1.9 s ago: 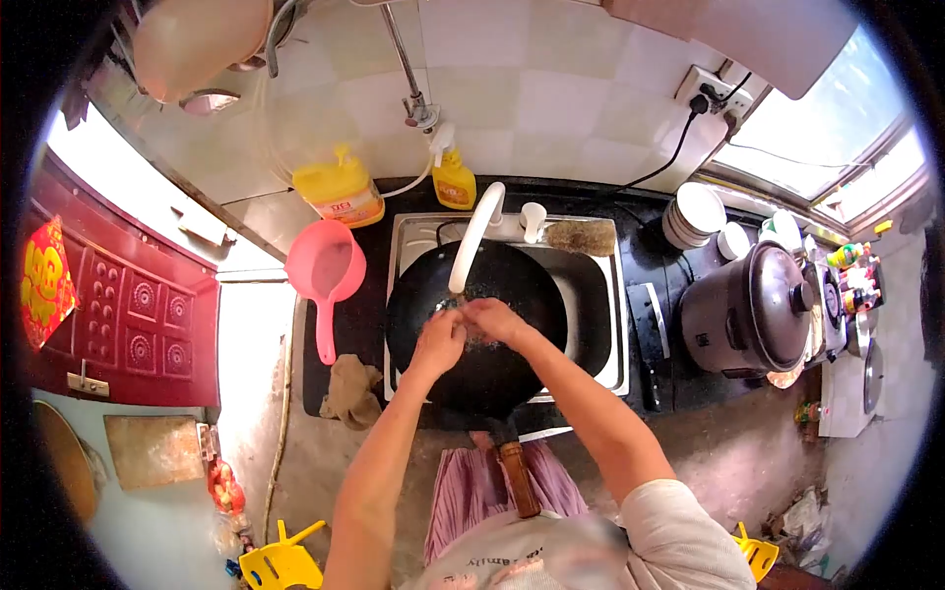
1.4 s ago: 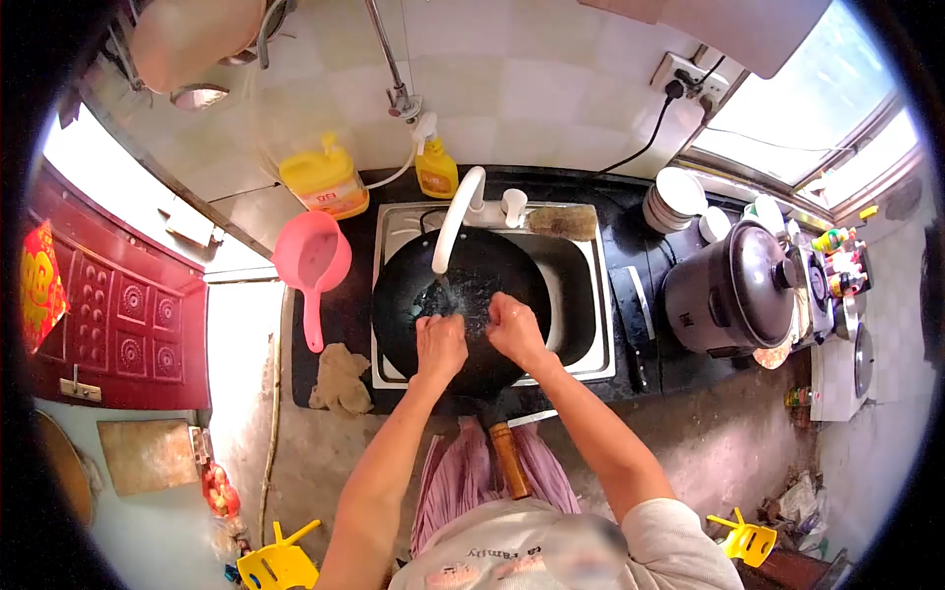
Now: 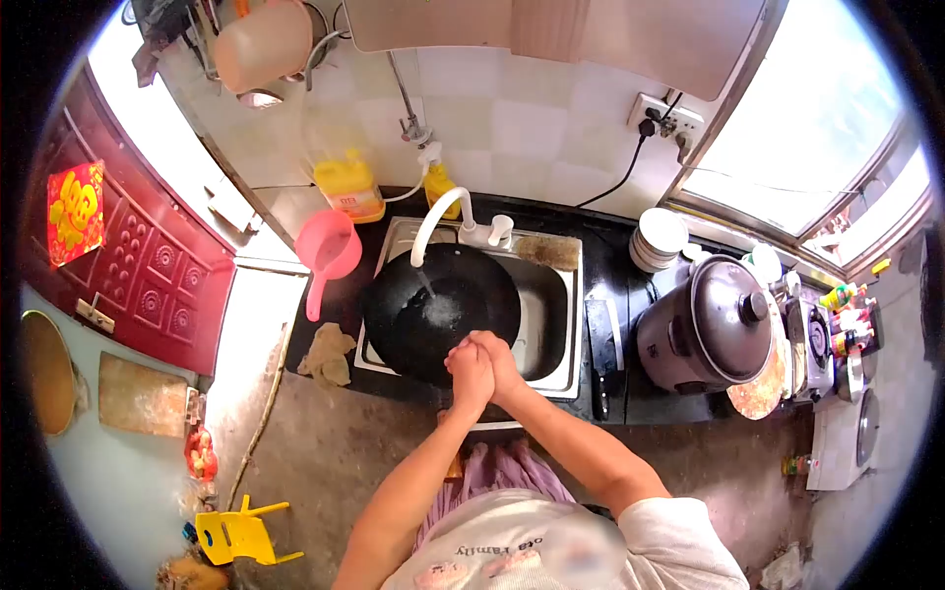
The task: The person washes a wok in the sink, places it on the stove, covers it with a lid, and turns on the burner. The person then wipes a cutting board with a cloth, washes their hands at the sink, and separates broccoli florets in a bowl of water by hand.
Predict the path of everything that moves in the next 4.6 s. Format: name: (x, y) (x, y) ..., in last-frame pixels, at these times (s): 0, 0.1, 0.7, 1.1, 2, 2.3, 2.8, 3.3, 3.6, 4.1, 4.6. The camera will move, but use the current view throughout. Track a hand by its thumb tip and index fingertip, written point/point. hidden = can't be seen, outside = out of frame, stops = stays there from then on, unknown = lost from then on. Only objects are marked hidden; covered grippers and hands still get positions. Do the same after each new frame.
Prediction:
left hand: (479, 338)/(477, 346) (484, 336)/(482, 343) (436, 401)/(431, 400) (463, 432)/(449, 417) (468, 417)/(467, 413) (472, 419)/(471, 415) (474, 422)/(473, 419) (468, 420)/(467, 417) (465, 421)/(464, 418) (469, 437)/(464, 435) (468, 438)/(461, 439)
right hand: (475, 334)/(464, 347) (475, 328)/(464, 340) (435, 389)/(433, 379) (423, 437)/(422, 434) (429, 449)/(427, 445) (435, 447)/(433, 446) (433, 448)/(430, 444) (427, 447)/(424, 443) (424, 447)/(421, 443) (437, 377)/(432, 372) (496, 282)/(487, 259)

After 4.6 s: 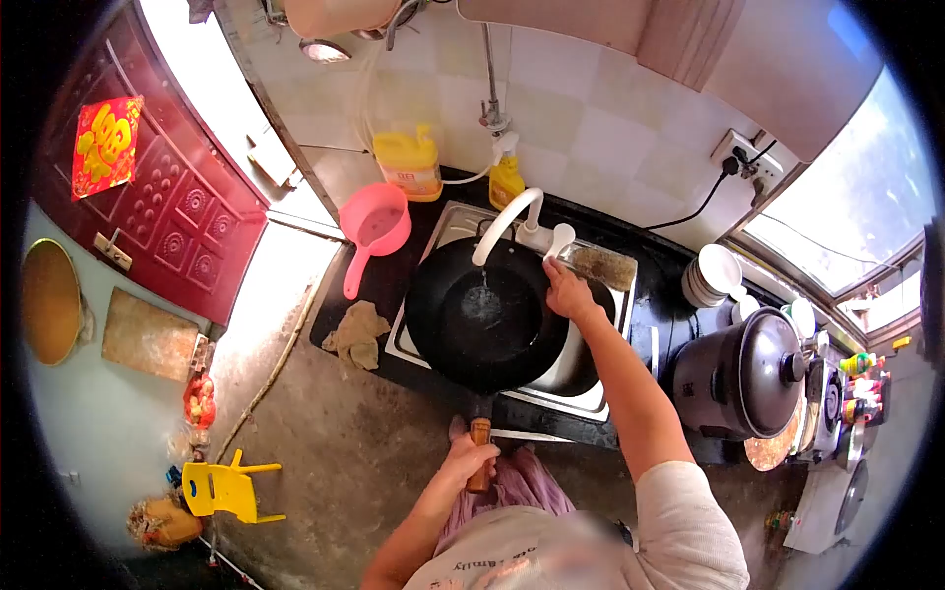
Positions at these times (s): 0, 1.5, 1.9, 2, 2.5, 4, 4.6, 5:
black wok with wooden handle: (486, 313) (474, 340) (492, 390) (505, 421) (587, 546) (608, 538) (570, 458) (597, 503)
left hand: (498, 450)/(490, 449) (437, 487)/(444, 482) (431, 538)/(437, 532) (431, 560)/(438, 552) outside outside (441, 572)/(455, 559) outside/(465, 588)
right hand: (552, 291)/(546, 266) (417, 468)/(417, 469) (411, 518)/(413, 514) (412, 543)/(415, 537) outside outside (437, 550)/(442, 544) (461, 568)/(464, 559)

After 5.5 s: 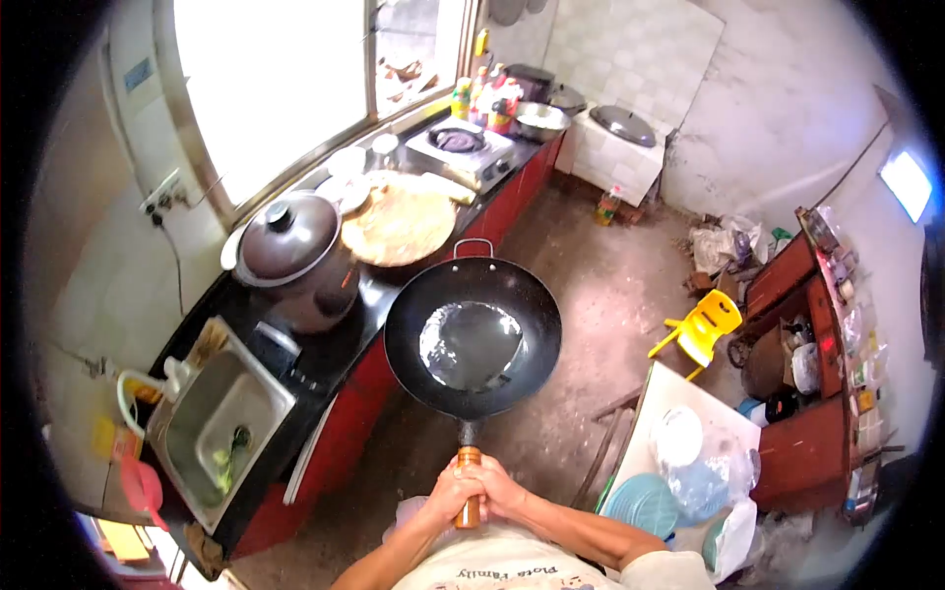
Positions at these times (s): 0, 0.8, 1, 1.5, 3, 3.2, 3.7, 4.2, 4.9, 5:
black wok with wooden handle: (472, 338) (499, 148) (477, 130) (457, 119) stops
left hand: (482, 484)/(478, 464) (515, 194)/(513, 195) (501, 165)/(500, 167) (496, 138)/(493, 141) (555, 320)/(555, 321) (550, 280)/(549, 282) (555, 224)/(552, 226) (569, 257)/(569, 258) (549, 227)/(549, 225) (554, 218)/(553, 216)
right hand: (458, 469)/(453, 467) (501, 187)/(494, 192) (487, 156)/(481, 162) (482, 134)/(478, 140) (506, 162)/(510, 169) (504, 170)/(510, 173) (507, 179)/(508, 178) (511, 169)/(513, 168) (617, 199)/(617, 201) (608, 203)/(608, 205)

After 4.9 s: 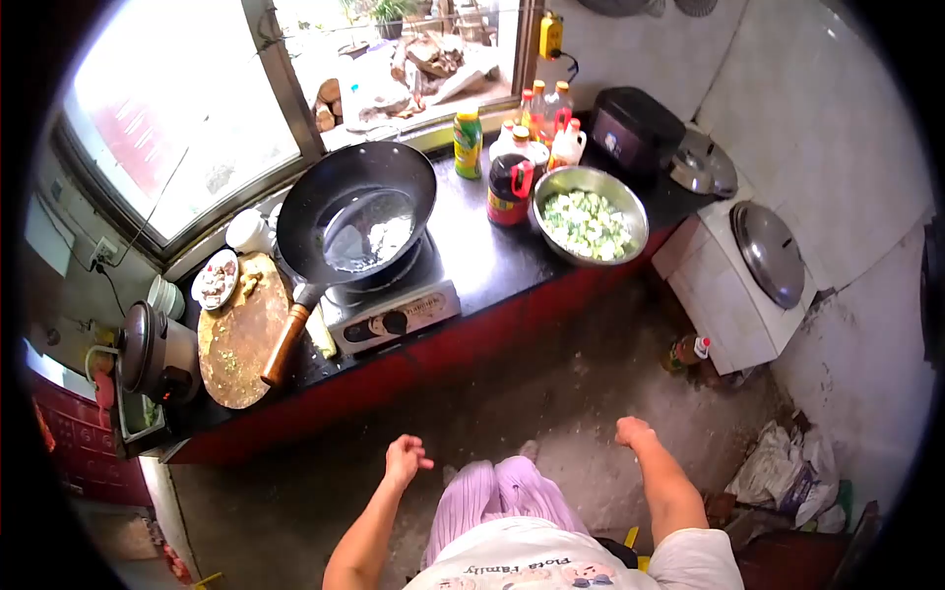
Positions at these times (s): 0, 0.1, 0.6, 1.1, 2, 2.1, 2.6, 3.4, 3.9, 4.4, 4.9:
domed steel wok lid with knob: (691, 170) (691, 170) (691, 170) (691, 170) (688, 160) (685, 164) (682, 175) (593, 156) (425, 228) (352, 210) (355, 211)
left hand: (415, 449)/(420, 445) (430, 442)/(436, 436) (515, 445)/(516, 442) (587, 379)/(592, 377) (665, 232)/(662, 233) (665, 237)/(662, 237) (686, 230)/(681, 232) (643, 313)/(636, 302) (614, 479)/(605, 480) (491, 489)/(483, 483) (418, 471)/(415, 467)
right hand: (617, 438)/(619, 435) (598, 432)/(601, 431) (590, 446)/(587, 445) (670, 368)/(664, 366) (695, 173)/(695, 170) (693, 162)/(695, 155) (690, 157)/(692, 154) (640, 121)/(632, 101) (445, 186)/(428, 165) (336, 182)/(328, 169) (303, 194)/(298, 183)

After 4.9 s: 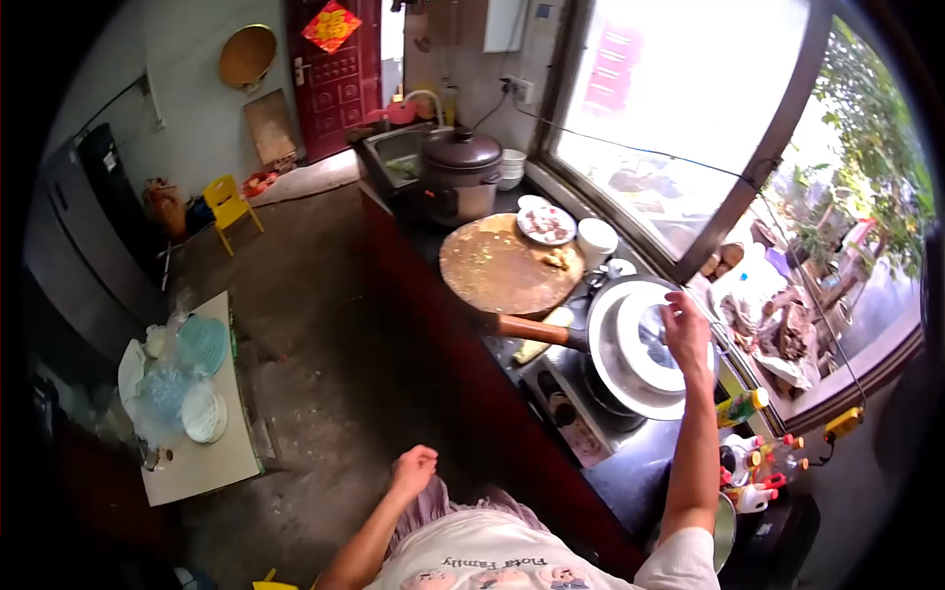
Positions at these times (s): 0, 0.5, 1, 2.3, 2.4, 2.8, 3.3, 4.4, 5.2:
small green vegetable scraps: (484, 252) (484, 252) (484, 252) (485, 245) (483, 251) (471, 275) (469, 280) (447, 314) (452, 321)
left hand: (431, 460)/(434, 456) (337, 424)/(339, 421) (339, 355)/(337, 342) (464, 261)/(483, 244) (483, 251)/(499, 234) (471, 274)/(488, 261) (468, 277)/(484, 262) (449, 298)/(468, 289) (458, 295)/(477, 279)
right hand: (663, 311)/(669, 300) (264, 465)/(230, 478) (412, 302)/(425, 280) (481, 266)/(492, 269) (476, 274)/(473, 276) (461, 300)/(448, 294) (467, 292)/(451, 291) (467, 317)/(461, 308) (468, 310)/(461, 304)

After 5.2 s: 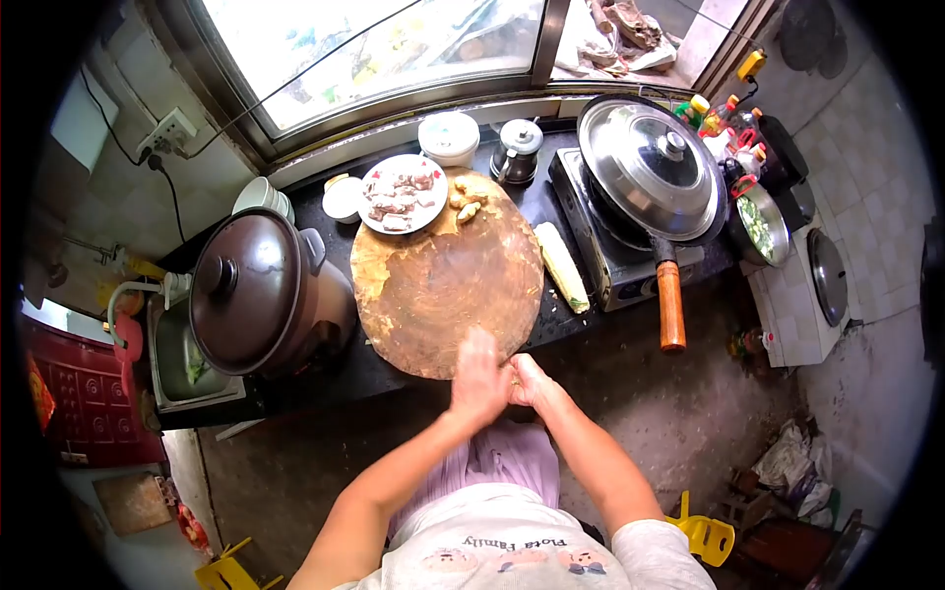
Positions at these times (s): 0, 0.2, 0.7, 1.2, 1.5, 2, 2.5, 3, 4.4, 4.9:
small green vegetable scraps: (509, 378) (506, 375) (508, 377) (506, 377) (509, 374) (518, 375) (480, 390) (486, 386) (590, 342) (603, 343)
left hand: (507, 370)/(488, 337) (496, 338)/(480, 305) (446, 322)/(423, 294) (478, 336)/(463, 301) (482, 327)/(471, 295) (504, 368)/(495, 336) (384, 360)/(363, 337) (479, 404)/(472, 382) (557, 346)/(548, 324) (601, 349)/(603, 330)
right hand: (505, 355)/(486, 360) (502, 352)/(480, 363) (501, 353)/(480, 363) (503, 356)/(482, 363) (503, 353)/(483, 365) (510, 350)/(489, 356) (470, 375)/(463, 380) (481, 364)/(469, 369) (589, 331)/(580, 335) (594, 327)/(585, 333)

